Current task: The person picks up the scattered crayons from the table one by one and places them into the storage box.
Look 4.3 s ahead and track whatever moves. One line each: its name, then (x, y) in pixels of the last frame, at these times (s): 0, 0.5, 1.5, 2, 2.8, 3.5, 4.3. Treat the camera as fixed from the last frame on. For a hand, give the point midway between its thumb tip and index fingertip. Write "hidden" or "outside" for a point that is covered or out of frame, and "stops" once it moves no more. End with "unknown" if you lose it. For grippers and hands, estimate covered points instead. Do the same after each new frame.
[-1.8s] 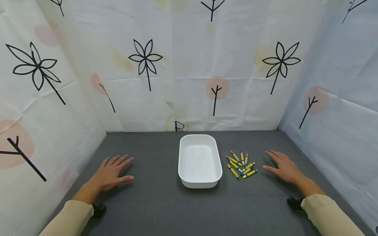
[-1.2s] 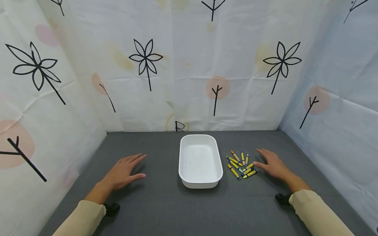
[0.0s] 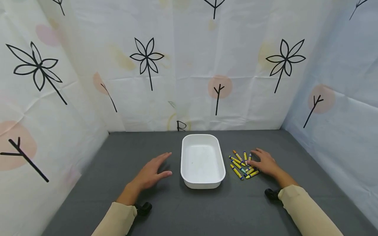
gray crayon with yellow wrapper: (250, 158) (249, 158) (249, 156) (245, 152) (229, 140) (211, 137) (198, 141)
left hand: (169, 164) (178, 162) (182, 164) stops
right hand: (249, 158) (249, 159) (249, 155) (244, 151) (229, 141) (211, 138) (200, 142)

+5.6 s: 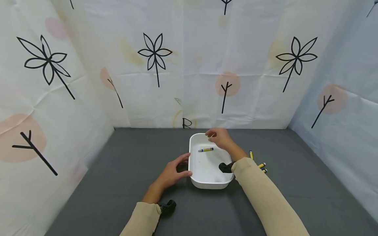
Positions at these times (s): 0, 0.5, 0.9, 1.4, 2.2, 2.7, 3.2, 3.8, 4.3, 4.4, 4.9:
pink crayon with yellow wrapper: (252, 155) (252, 155) (252, 155) (252, 155) (252, 158) (252, 157) (251, 156) (249, 149) (239, 141) (236, 140) (224, 139)
right hand: (207, 138) (228, 137) (239, 142) (247, 147) (252, 155) (252, 155) (250, 155) (248, 145) (239, 142) (236, 141) (223, 139)

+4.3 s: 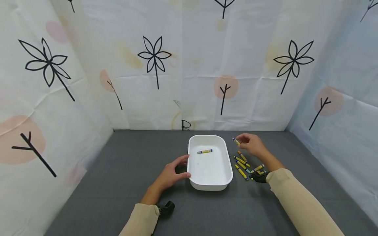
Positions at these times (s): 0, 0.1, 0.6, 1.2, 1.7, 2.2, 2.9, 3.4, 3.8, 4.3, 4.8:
pink crayon with yellow wrapper: (237, 142) (235, 142) (223, 140) (210, 141) (203, 147) (203, 153) (207, 157) stops
right hand: (237, 143) (234, 143) (222, 140) (209, 142) (202, 148) (203, 153) (203, 150) (208, 148) (219, 147) (232, 150) (238, 153)

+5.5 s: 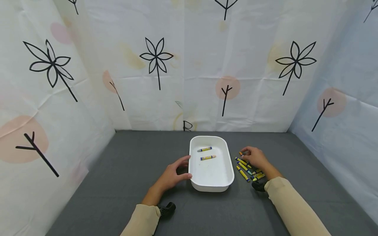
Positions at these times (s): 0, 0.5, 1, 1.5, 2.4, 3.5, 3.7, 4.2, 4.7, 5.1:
orange crayon with yellow wrapper: (243, 156) (243, 156) (244, 154) (238, 147) (220, 141) (205, 145) (203, 147) (204, 155) stops
right hand: (242, 156) (242, 156) (242, 153) (235, 146) (218, 140) (204, 146) (203, 148) (204, 147) (209, 142) (222, 144)

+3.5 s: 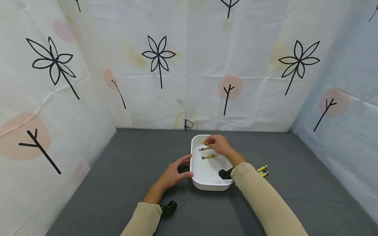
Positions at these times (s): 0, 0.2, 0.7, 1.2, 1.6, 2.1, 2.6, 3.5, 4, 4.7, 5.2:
orange crayon with yellow wrapper: (207, 144) (205, 146) (205, 154) stops
dark green crayon with yellow wrapper: (242, 161) (242, 161) (242, 161) (242, 161) (242, 161) (242, 161) (242, 161) (242, 159) (242, 159) (241, 152) (233, 148)
right hand: (206, 146) (205, 147) (205, 146) (211, 142) (224, 144) (234, 150) (240, 154) (242, 160) (241, 161) (240, 153) (232, 147)

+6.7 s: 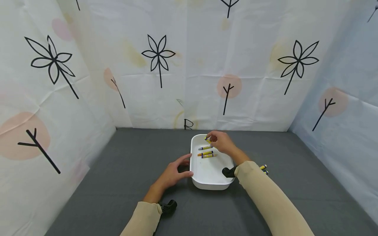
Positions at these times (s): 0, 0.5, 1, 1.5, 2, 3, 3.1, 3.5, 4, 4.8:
dark green crayon with yellow wrapper: (209, 141) (206, 144) (206, 151) stops
right hand: (208, 142) (205, 145) (207, 144) (213, 142) (223, 141) (235, 156) (236, 157) (239, 162) (240, 166) (240, 165)

